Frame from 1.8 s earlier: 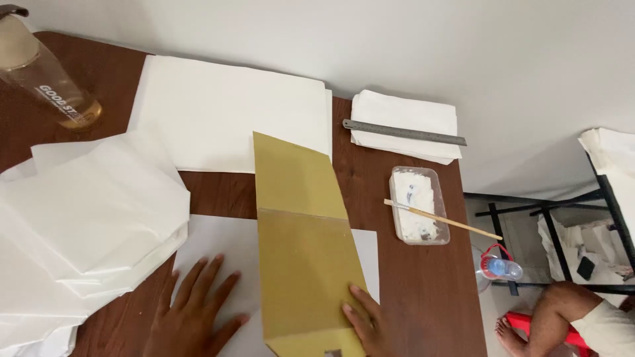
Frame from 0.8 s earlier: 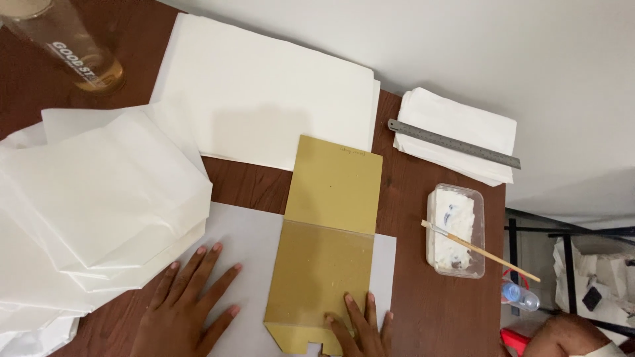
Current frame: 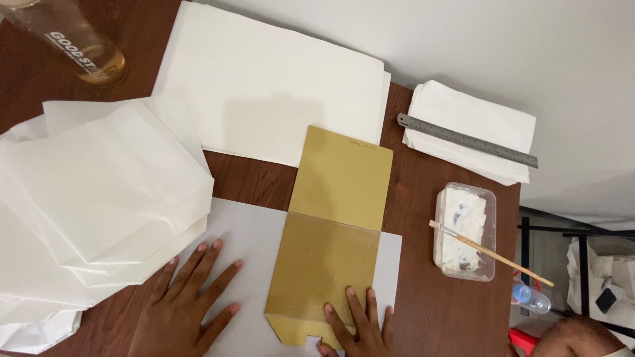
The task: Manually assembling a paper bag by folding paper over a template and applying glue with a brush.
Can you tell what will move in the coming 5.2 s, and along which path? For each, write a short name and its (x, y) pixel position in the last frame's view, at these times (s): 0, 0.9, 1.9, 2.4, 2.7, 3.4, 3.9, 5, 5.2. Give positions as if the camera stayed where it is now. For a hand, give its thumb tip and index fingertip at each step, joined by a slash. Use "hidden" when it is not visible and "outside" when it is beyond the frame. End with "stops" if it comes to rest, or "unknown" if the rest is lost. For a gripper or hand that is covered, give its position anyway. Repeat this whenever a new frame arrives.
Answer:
mustard-yellow cardboard template: (332, 228) (332, 227) (332, 220) (337, 189) stops
white paper sheet: (258, 278) (253, 284) (265, 284) (314, 287) (314, 290) (314, 292) (325, 305) (327, 300) (326, 298)
left hand: (235, 304)/(238, 259) (235, 304)/(217, 262) outside/(282, 349) outside outside outside (323, 354)/(334, 318) outside/(343, 285) outside/(344, 284)
right hand: (316, 344)/(329, 307) (321, 339)/(329, 306) (319, 334)/(327, 301) (335, 346)/(357, 306) (352, 353)/(357, 306) outside/(369, 308) (348, 340)/(342, 317) (345, 338)/(348, 310) (348, 339)/(347, 312)

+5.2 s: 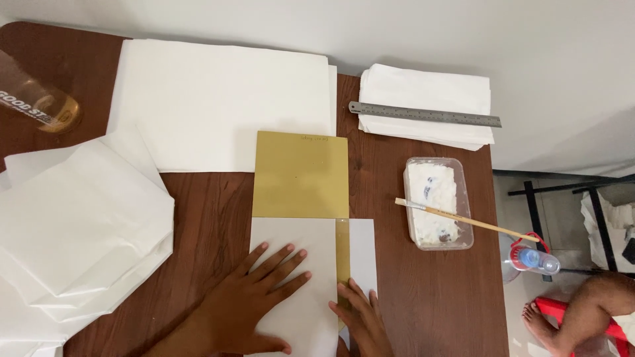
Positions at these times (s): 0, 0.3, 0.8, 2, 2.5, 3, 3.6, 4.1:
white paper sheet: (308, 294) (306, 294) (298, 300) stops
left hand: (294, 354)/(312, 273) (291, 305)/(309, 269) (268, 250)/(300, 252) (302, 289)/(303, 259) (303, 294)/(306, 261) (299, 292)/(307, 258) (298, 292)/(304, 260) (303, 290)/(308, 255)
right hand: (337, 330)/(331, 303) outside/(329, 301) (330, 336)/(313, 311) outside/(366, 333) outside/(367, 324) (373, 308)/(360, 303) (332, 269)/(339, 276) (328, 260)/(332, 271)

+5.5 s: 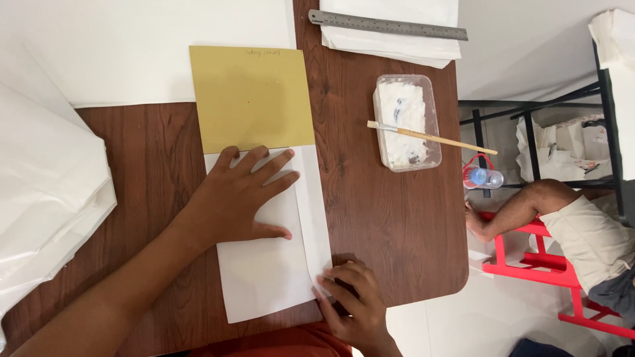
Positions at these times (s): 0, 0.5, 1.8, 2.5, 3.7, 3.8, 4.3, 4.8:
white paper sheet: (270, 243) (268, 244) (256, 234) (259, 232) (265, 232) (266, 232) (264, 222) (264, 222)
wooden-handled glue brush: (432, 138) (432, 138) (432, 138) (432, 138) (432, 138) (432, 138) (432, 138) (441, 122)
left hand: (293, 236)/(290, 175) (294, 238)/(288, 177) (295, 177)/(291, 155) (275, 170)/(289, 156) (274, 168)/(288, 155) (273, 169)/(286, 157) (277, 177)/(284, 163) (278, 174)/(287, 159)
right hand: (318, 290)/(320, 280) (309, 290)/(307, 295) (290, 348)/(281, 271) (304, 235)/(301, 199) (325, 226)/(341, 226) (329, 226)/(343, 228) (491, 174)/(470, 176) (486, 103)/(468, 117)

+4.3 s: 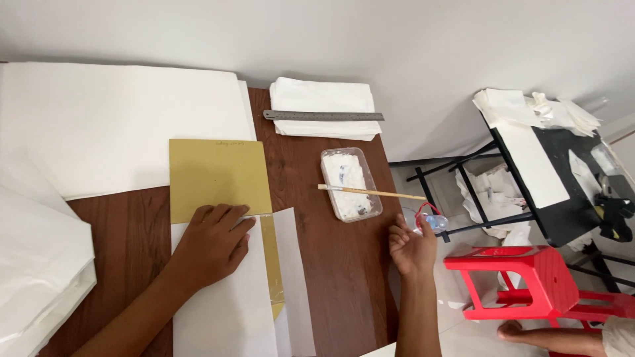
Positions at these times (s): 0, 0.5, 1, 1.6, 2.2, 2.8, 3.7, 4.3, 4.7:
wooden-handled glue brush: (372, 192) (374, 179) (393, 180) (424, 207) (425, 206) (427, 204) (414, 206) (417, 204) (406, 187)
left hand: (245, 238)/(251, 226) (246, 234)/(253, 221) (249, 229)/(255, 219) (250, 226)/(252, 219) (250, 229)/(251, 222) (249, 229)/(251, 223) (249, 230)/(251, 224) (249, 229)/(250, 225) (260, 237)/(253, 224)
right hand: (420, 214)/(406, 218) (403, 161)/(392, 172) (427, 168)/(405, 176) (428, 202)/(408, 203) (430, 200)/(409, 204) (437, 199)/(412, 204) (418, 198)/(399, 210) (426, 197)/(401, 206) (435, 178)/(418, 188)

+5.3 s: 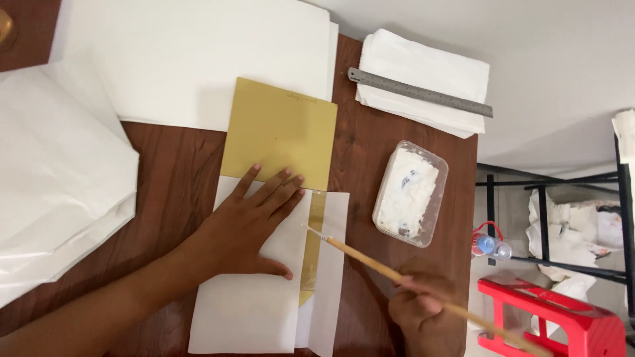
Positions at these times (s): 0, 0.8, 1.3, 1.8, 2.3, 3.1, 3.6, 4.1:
wooden-handled glue brush: (422, 291) (411, 266) (372, 281) (381, 279) (410, 248) (399, 273) (410, 255) (391, 267)
right hand: (427, 299)/(405, 279) (422, 267)/(399, 267) (388, 304)/(373, 286) (389, 292)/(380, 282) (428, 245)/(402, 251) (413, 283)/(400, 272) (433, 252)/(404, 260) (408, 274)/(392, 267)

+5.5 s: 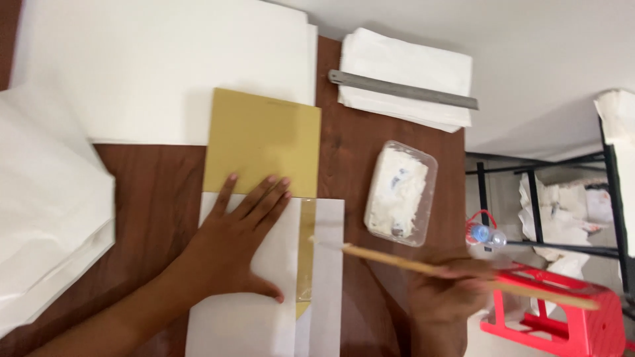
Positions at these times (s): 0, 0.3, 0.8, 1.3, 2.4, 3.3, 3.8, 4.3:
wooden-handled glue brush: (454, 275) (541, 268) (516, 253) (518, 243) (408, 301) (394, 317) (421, 317) (380, 299)
left hand: (284, 304)/(288, 194) (291, 281)/(295, 193) (273, 242)/(298, 198) (272, 244)/(283, 205) (283, 313)/(282, 201) (281, 313)/(279, 202) (290, 275)/(281, 201) (285, 264)/(280, 204)
right hand: (476, 288)/(446, 275) (555, 270)/(516, 252) (520, 246)/(481, 244) (533, 240)/(491, 237) (420, 304)/(391, 298) (422, 330)/(401, 319) (428, 324)/(402, 311) (392, 317)/(375, 299)

